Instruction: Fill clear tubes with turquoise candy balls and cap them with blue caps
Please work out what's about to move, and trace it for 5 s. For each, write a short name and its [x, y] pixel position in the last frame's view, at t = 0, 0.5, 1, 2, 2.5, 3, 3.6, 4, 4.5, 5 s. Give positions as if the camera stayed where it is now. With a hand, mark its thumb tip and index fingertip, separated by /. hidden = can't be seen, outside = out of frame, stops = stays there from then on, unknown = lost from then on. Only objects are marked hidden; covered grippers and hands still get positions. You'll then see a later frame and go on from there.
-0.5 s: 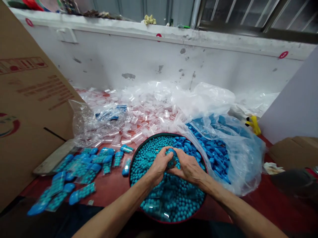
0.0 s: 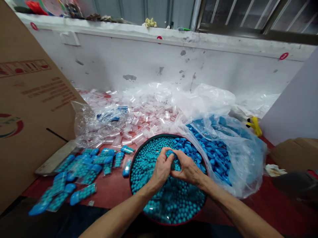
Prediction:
clear tube of turquoise candy: [172, 164] [168, 165] [169, 165] [163, 152] [137, 153] [116, 154] stops
blue cap: [170, 153] [170, 154] [170, 154] [161, 142] [137, 145] [117, 148] stops
clear tube of turquoise candy: hidden hidden hidden hidden hidden [166, 145] [163, 155] [162, 156] [163, 159] [153, 155]
blue cap: hidden hidden hidden hidden hidden hidden hidden [179, 150] [178, 143] [173, 145]
left hand: [175, 154]/[173, 151] [172, 156]/[172, 151] [173, 157]/[173, 148] [165, 144]/[164, 141] [124, 148]/[123, 140] [169, 149]/[171, 145] [169, 148]/[169, 148] [167, 149]/[167, 148] [169, 153]/[169, 150] [159, 150]/[158, 147]
right hand: [173, 169]/[170, 152] [180, 159]/[177, 152] [177, 154]/[175, 148] [162, 160]/[163, 138] [165, 160]/[158, 155] [169, 144]/[166, 140] [179, 150]/[182, 151] [177, 156]/[177, 151] [176, 149]/[175, 141] [175, 157]/[169, 157]

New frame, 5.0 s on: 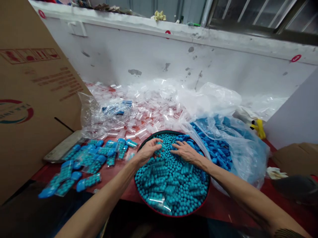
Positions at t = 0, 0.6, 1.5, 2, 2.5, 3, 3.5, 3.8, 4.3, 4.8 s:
clear tube of turquoise candy: [158, 149] [166, 154] [167, 157] [168, 157] [168, 159] [169, 159] [172, 161] [173, 161] [175, 165] [174, 162]
blue cap: [177, 142] [170, 145] [170, 147] [171, 148] [169, 150] [170, 149] [171, 151] [170, 150] [172, 155] [175, 150]
left hand: [164, 145]/[163, 143] [171, 148]/[170, 144] [173, 150]/[172, 144] [174, 150]/[172, 144] [175, 152]/[171, 147] [172, 153]/[170, 147] [175, 154]/[174, 147] [175, 153]/[174, 148] [177, 156]/[176, 155] [176, 153]/[179, 152]
right hand: [178, 153]/[172, 153] [175, 149]/[168, 144] [175, 149]/[171, 149] [176, 151]/[172, 151] [182, 144]/[180, 141] [169, 169]/[172, 143] [171, 166]/[171, 146] [172, 167]/[169, 147] [171, 173]/[169, 152] [172, 171]/[172, 145]

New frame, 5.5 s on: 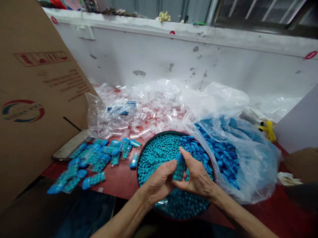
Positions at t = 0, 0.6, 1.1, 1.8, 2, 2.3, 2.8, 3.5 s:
clear tube of turquoise candy: [179, 171] [178, 177] [180, 180] [171, 185] [171, 186] [173, 189] [172, 184] [174, 179]
blue cap: [181, 157] [181, 164] [182, 167] [180, 172] [180, 173] [179, 177] [180, 171] [177, 166]
left hand: [177, 162]/[183, 168] [180, 168]/[183, 170] [181, 171]/[183, 168] [179, 176]/[175, 180] [179, 177]/[175, 180] [181, 180]/[178, 181] [178, 171]/[176, 176] [174, 164]/[179, 159]
right hand: [177, 180]/[179, 150] [180, 184]/[178, 156] [177, 187]/[181, 160] [180, 175]/[175, 172] [180, 176]/[173, 173] [181, 176]/[173, 176] [181, 175]/[175, 169] [172, 192]/[174, 159]

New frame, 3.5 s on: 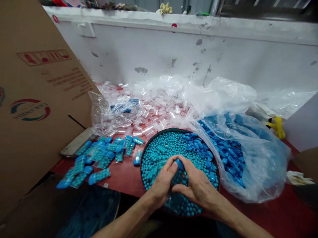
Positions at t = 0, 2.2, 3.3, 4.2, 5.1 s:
clear tube of turquoise candy: hidden [171, 147] [166, 151] [171, 159] [175, 163]
blue cap: hidden [187, 134] [179, 138] [174, 149] [177, 153]
left hand: [177, 162]/[181, 157] [176, 143]/[174, 143] [171, 146]/[171, 144] [174, 152]/[175, 147] [178, 157]/[176, 149]
right hand: [175, 189]/[176, 157] [188, 140]/[186, 140] [180, 140]/[176, 138] [184, 155]/[175, 154] [179, 165]/[177, 151]

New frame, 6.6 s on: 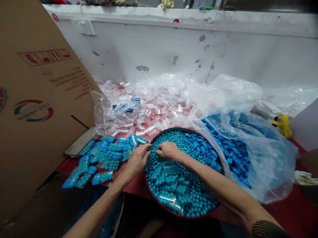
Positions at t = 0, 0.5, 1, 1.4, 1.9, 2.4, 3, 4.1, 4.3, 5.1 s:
clear tube of turquoise candy: [138, 166] [113, 164] stops
blue cap: [139, 157] [116, 156] stops
clear tube of turquoise candy: hidden [163, 150] [167, 144] [174, 146] [171, 150] [170, 151] [172, 151] [175, 156] [174, 158] [177, 155]
blue cap: hidden hidden hidden [202, 141] [192, 139] hidden hidden [178, 146] [177, 148] [177, 145]
left hand: [148, 151]/[151, 145] [163, 153]/[164, 151] [169, 143]/[167, 142] [180, 141]/[177, 142] [177, 145]/[175, 144] [176, 147]/[174, 145] [178, 147]/[176, 144] [180, 151]/[179, 142] [180, 152]/[178, 142] [181, 150]/[178, 139]
right hand: [156, 152]/[160, 153] [167, 150]/[166, 153] [175, 145]/[170, 138] [201, 146]/[198, 147] [191, 145]/[188, 140] [185, 151]/[184, 149] [190, 143]/[185, 141] [184, 147]/[183, 151] [182, 151]/[182, 153] [178, 161]/[175, 140]

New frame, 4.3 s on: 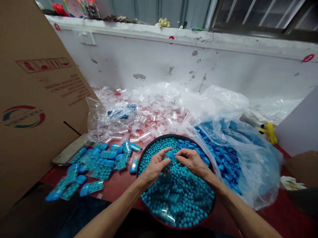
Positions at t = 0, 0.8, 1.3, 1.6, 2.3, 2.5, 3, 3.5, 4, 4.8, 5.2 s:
clear tube of turquoise candy: [167, 165] [170, 162] [169, 164] [165, 152] [113, 156] [115, 158] [121, 163] stops
blue cap: [170, 155] [170, 152] [167, 154] [165, 144] [116, 148] [117, 151] [117, 158] stops
blue cap: hidden hidden hidden hidden hidden hidden hidden [178, 142] [174, 144] [166, 148] [166, 149]
left hand: [172, 159]/[172, 149] [174, 157]/[171, 146] [174, 153]/[172, 152] [170, 144]/[170, 141] [119, 149]/[117, 144] [132, 149]/[133, 144] [165, 153]/[166, 152] [164, 151]/[163, 151] [162, 151]/[162, 148] [168, 152]/[168, 148] [168, 152]/[168, 145]
right hand: [175, 157]/[175, 160] [171, 168]/[169, 147] [167, 170]/[165, 148] [162, 159]/[165, 135] [153, 163]/[158, 160] [157, 162]/[158, 162] [172, 145]/[171, 148] [177, 146]/[177, 145] [174, 156]/[174, 154] [169, 148]/[165, 145] [169, 149]/[166, 149]

